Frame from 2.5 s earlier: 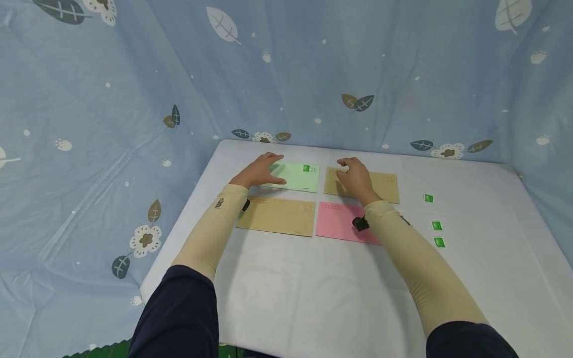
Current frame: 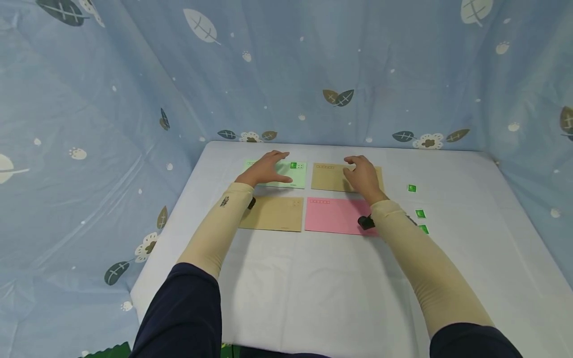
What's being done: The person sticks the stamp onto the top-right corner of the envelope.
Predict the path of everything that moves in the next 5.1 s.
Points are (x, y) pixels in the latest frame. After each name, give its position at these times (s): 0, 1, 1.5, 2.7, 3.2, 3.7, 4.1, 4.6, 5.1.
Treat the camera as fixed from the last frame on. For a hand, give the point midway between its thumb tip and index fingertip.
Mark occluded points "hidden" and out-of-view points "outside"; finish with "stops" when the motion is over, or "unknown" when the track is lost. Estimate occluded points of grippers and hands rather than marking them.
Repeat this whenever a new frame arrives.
right hand: (345, 164) (353, 166) (360, 166) (375, 170) (381, 171) (390, 172) (397, 174) (407, 177) (414, 180)

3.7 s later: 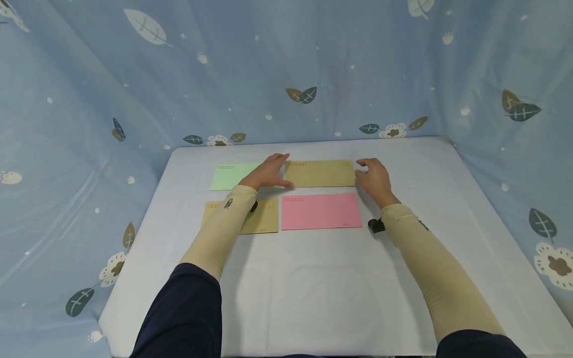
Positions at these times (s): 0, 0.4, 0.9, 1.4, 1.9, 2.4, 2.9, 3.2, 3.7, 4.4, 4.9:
right hand: (358, 166) (365, 168) (374, 169) (381, 172) (384, 175) (383, 177) (383, 176) stops

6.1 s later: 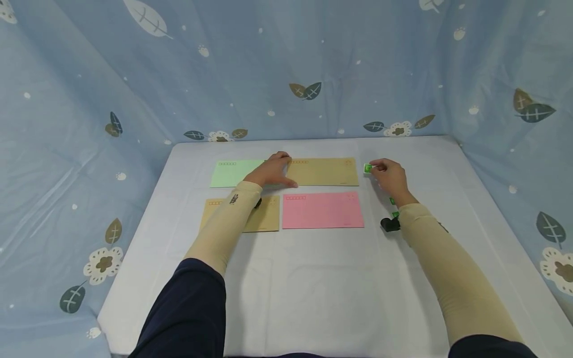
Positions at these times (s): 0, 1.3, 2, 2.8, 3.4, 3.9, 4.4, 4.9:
green postage stamp: (368, 168) (353, 166) (348, 165) (344, 162) stops
right hand: (373, 166) (358, 163) (353, 163) (349, 160) stops

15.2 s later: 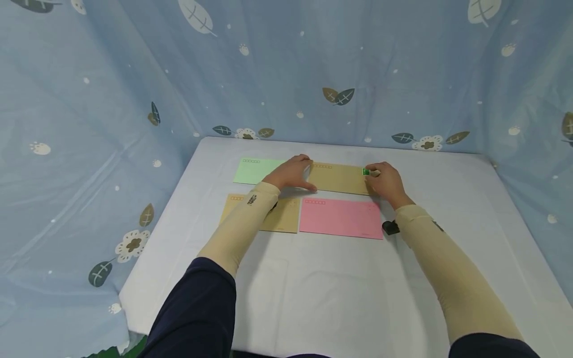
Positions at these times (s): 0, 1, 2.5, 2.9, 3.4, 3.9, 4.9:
left hand: (313, 175) (306, 177) (297, 181) (295, 183) (291, 186) (285, 189) (274, 195)
right hand: (367, 172) (380, 176) (402, 189) (405, 192) (407, 196) (408, 200) (416, 207)

